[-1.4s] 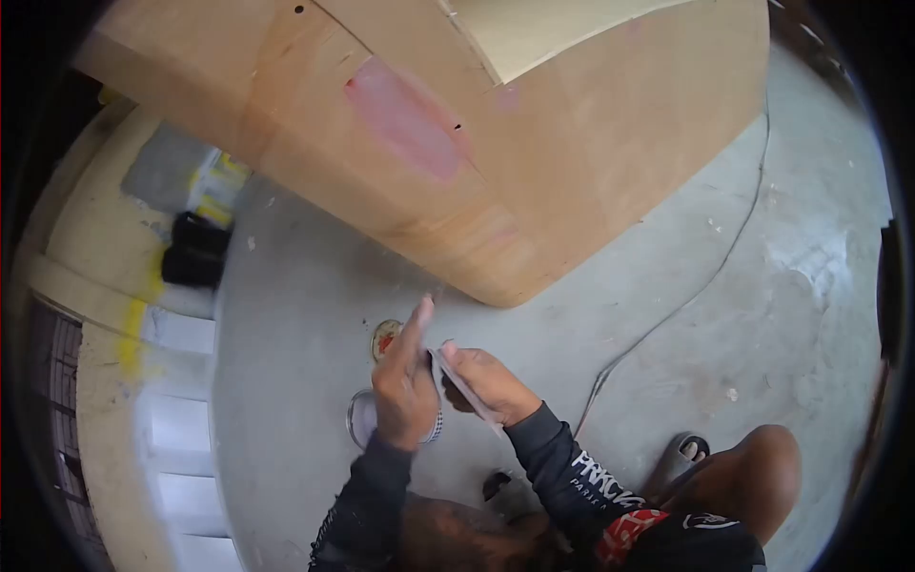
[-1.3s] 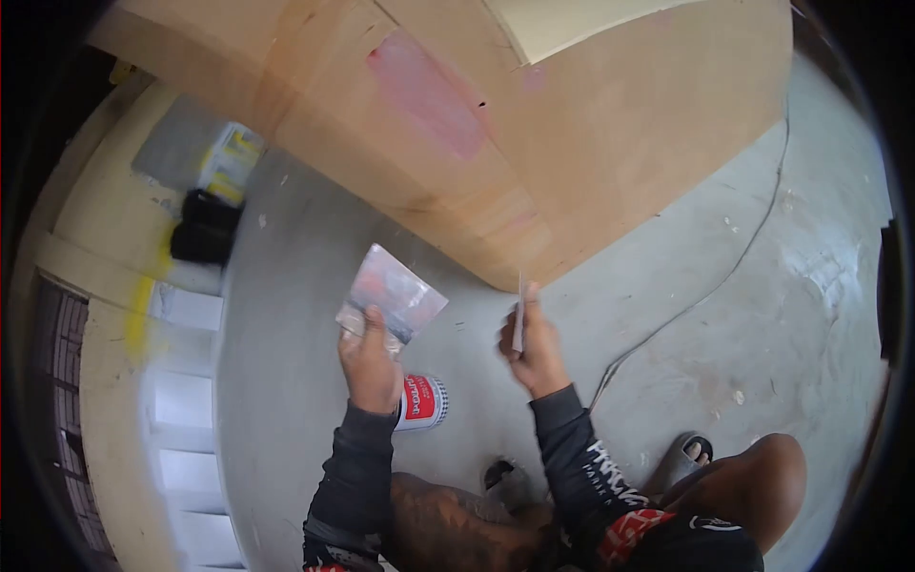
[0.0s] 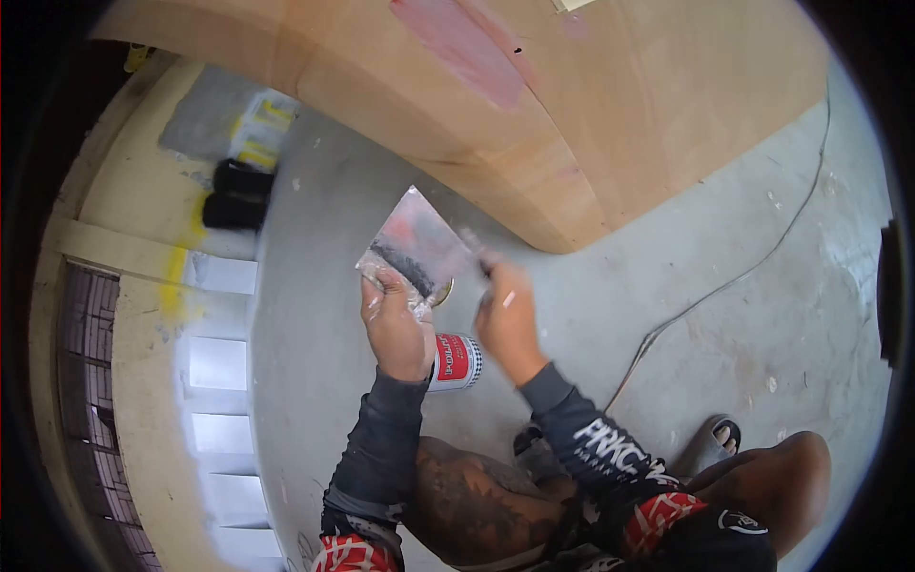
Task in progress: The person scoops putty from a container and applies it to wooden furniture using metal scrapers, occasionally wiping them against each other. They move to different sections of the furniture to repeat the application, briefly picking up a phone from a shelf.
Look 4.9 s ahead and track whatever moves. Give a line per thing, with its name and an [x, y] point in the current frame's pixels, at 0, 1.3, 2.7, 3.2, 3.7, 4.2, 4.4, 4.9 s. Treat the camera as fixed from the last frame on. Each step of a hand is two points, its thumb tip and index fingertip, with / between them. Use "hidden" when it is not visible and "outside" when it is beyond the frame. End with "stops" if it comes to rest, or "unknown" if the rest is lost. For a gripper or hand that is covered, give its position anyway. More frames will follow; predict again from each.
wide metal scraper with red stain: [415, 249] [420, 306] [385, 261] [490, 247] [520, 315] [636, 273] [644, 228] [408, 287]
dark metal scraper: [473, 249] [464, 257] [527, 252] [515, 294] [551, 256] [665, 264] [627, 287] [544, 337]
left hand: [378, 273]/[381, 251] [392, 285]/[409, 279] [382, 287]/[378, 261] [482, 275]/[479, 243] [521, 290]/[534, 303] [628, 244]/[629, 253] [640, 194]/[632, 196] [374, 271]/[376, 262]
right hand: [492, 304]/[482, 262] [500, 289]/[474, 260] [541, 247]/[531, 249] [532, 267]/[524, 309] [557, 275]/[564, 267] [670, 258]/[659, 260] [638, 284]/[632, 291] [554, 338]/[557, 336]

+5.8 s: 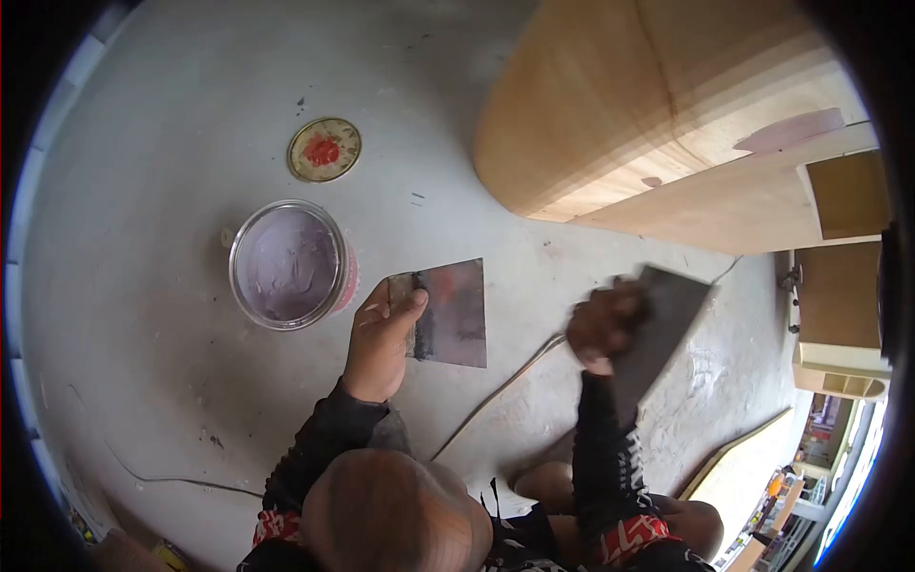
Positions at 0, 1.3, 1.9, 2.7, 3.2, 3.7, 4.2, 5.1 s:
wide metal scraper with red stain: [443, 312] [276, 391] [194, 294] [211, 282] [213, 318] [227, 259] [512, 116] hidden
dark metal scraper: [655, 332] [268, 276] [235, 229] [341, 242] [336, 145] [314, 144] [701, 289] [821, 328]
left hand: [419, 288]/[428, 278] [256, 392]/[266, 381] [174, 305]/[180, 284] [176, 294]/[188, 265] [188, 323]/[199, 296] [221, 289]/[211, 262] [424, 196]/[440, 92] [748, 238]/[753, 241]
right hand: [638, 311]/[628, 313] [277, 278]/[279, 269] [249, 223]/[239, 200] [384, 259]/[337, 248] [356, 156]/[340, 146] [361, 159]/[305, 135] [725, 335]/[719, 291] [777, 383]/[809, 365]

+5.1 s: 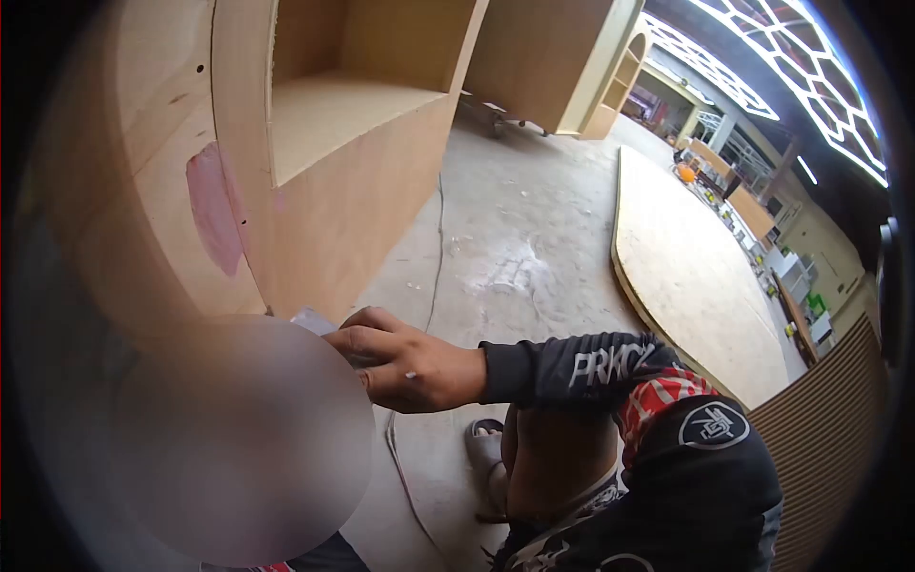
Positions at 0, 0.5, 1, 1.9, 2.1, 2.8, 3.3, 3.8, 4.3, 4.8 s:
wide metal scraper with red stain: hidden hidden [271, 380] [223, 397] [279, 430] [218, 437] [254, 427] [212, 408] [244, 402] [237, 400]
dark metal scraper: [317, 326] [342, 343] [304, 365] [306, 374] [293, 339] [286, 359] [267, 386] [312, 402] [313, 355] [279, 374]
left hand: [238, 383]/[254, 359] [243, 394]/[250, 368] [234, 397]/[245, 370] [209, 417]/[215, 387] [227, 410]/[256, 394] [180, 434]/[186, 402] [219, 417]/[226, 388] [186, 422]/[189, 398] [222, 409]/[249, 412] [205, 401]/[215, 376]
right hand: [357, 398]/[313, 395] [372, 401]/[327, 401] [340, 400]/[295, 395] [331, 374]/[309, 356] [332, 353]/[308, 328] [338, 360]/[272, 364] [326, 407]/[275, 413] [341, 394]/[294, 406] [336, 354]/[315, 338] [332, 386]/[278, 394]

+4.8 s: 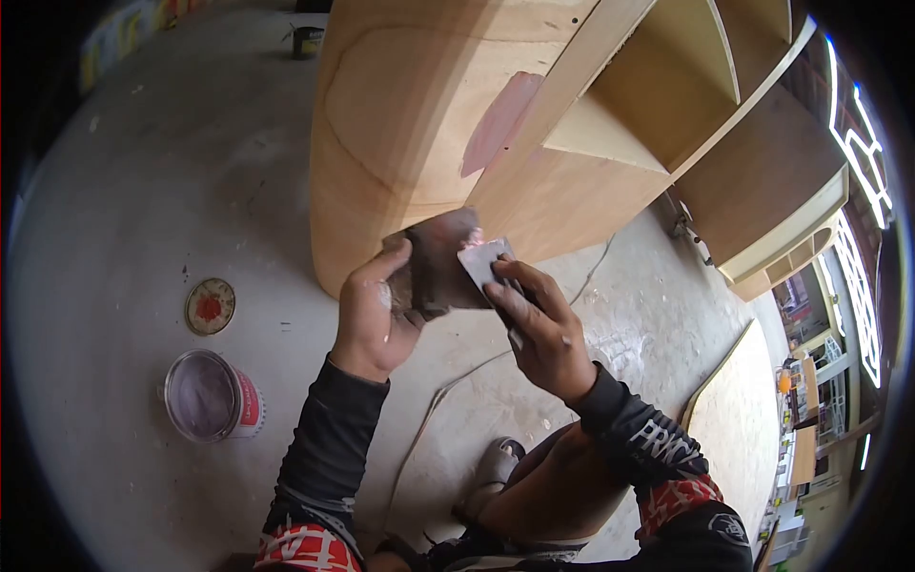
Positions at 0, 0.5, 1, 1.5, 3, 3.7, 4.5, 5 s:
wide metal scraper with red stain: [433, 263] [388, 230] [378, 233] [453, 270] [430, 278] [460, 293] [422, 279] [424, 282]
dark metal scraper: [490, 275] [477, 279] [516, 271] [521, 276] [484, 264] [522, 288] [481, 292] [480, 294]
left hand: [403, 239]/[429, 230] [361, 230]/[372, 216] [338, 232]/[363, 214] [431, 267]/[449, 250] [398, 256]/[422, 248] [439, 266]/[446, 288] [397, 249]/[416, 242] [405, 252]/[426, 243]
right hand: [514, 317]/[488, 287] [492, 326]/[462, 292] [533, 290]/[523, 246] [545, 289]/[534, 260] [509, 302]/[483, 274] [535, 304]/[533, 281] [520, 330]/[479, 314] [511, 327]/[477, 311]

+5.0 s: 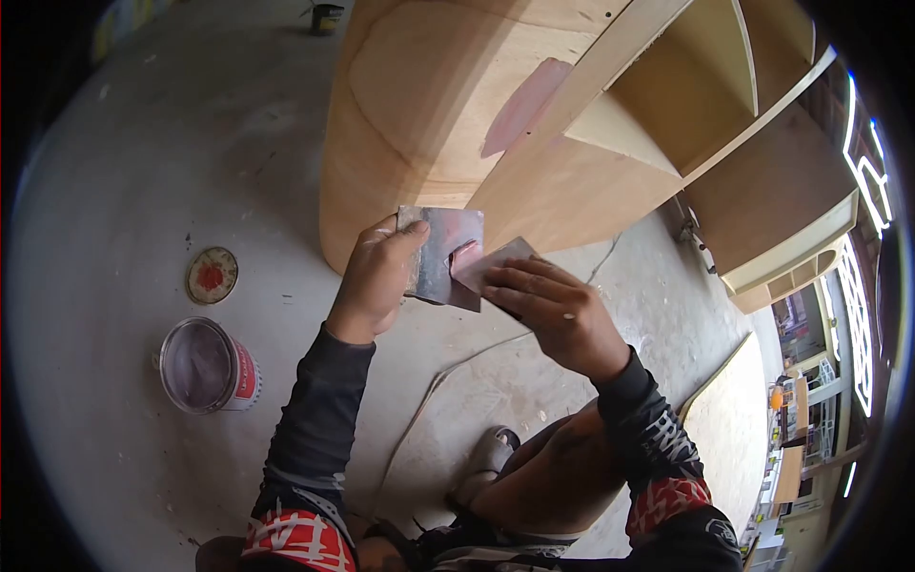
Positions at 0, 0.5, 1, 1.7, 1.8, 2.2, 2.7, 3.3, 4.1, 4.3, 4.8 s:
wide metal scraper with red stain: [440, 256] [417, 208] [487, 256] [423, 234] [430, 251] [450, 257] [430, 213] [411, 214] [443, 220] [456, 227] [472, 252]
dark metal scraper: [497, 272] [538, 279] [539, 262] [525, 252] [534, 238] [503, 259] [542, 251] [544, 252] [524, 259] [529, 260] [553, 275]
left hand: [424, 224]/[445, 217] [370, 200]/[386, 189] [467, 232]/[470, 260] [398, 202]/[423, 191] [406, 216]/[428, 204] [430, 227]/[451, 217] [384, 205]/[392, 187] [370, 217]/[377, 204] [410, 229]/[413, 204] [432, 227]/[446, 230] [438, 225]/[466, 225]
right hand: [526, 308]/[495, 288] [552, 300]/[538, 259] [562, 283]/[554, 248] [559, 289]/[519, 249] [550, 285]/[515, 254] [539, 288]/[506, 267] [566, 264]/[556, 256] [574, 266]/[562, 260] [537, 280]/[531, 262] [544, 269]/[538, 249] [565, 302]/[572, 296]

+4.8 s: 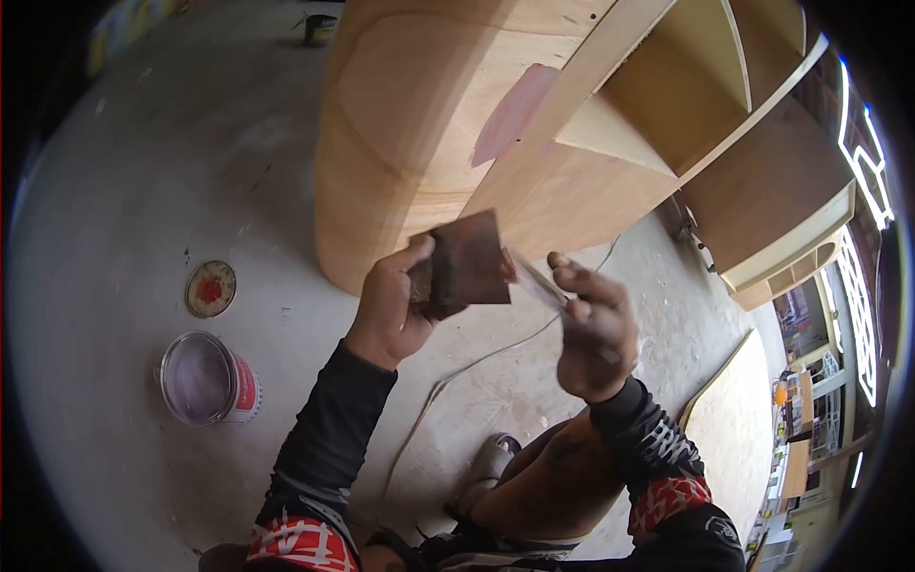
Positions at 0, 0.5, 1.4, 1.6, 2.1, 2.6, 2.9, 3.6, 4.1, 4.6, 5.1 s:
wide metal scraper with red stain: [462, 263] [407, 259] [416, 222] [404, 223] [443, 240] [439, 195] [518, 255] [453, 239] [443, 233] [408, 204] [415, 210]
dark metal scraper: [540, 285] [508, 259] [591, 24] [572, 57] [528, 190] [534, 275] [625, 252] [598, 21] [500, 262] [534, 157] [554, 88]
left hand: [427, 237]/[456, 236] [381, 223]/[403, 212] [372, 203]/[391, 191] [363, 206]/[380, 193] [409, 229]/[422, 227] [410, 234]/[425, 204] [481, 280]/[519, 258] [450, 249]/[465, 225] [421, 218]/[445, 202] [367, 197]/[384, 178] [383, 200]/[395, 187]
right hand: [554, 311]/[559, 306] [544, 293]/[508, 270] [609, 66]/[596, 16] [567, 96]/[562, 51] [551, 220]/[531, 176] [563, 266]/[544, 257] [637, 235]/[620, 213] [588, 64]/[591, 9] [530, 304]/[499, 269] [668, 18]/outside [542, 128]/[539, 79]

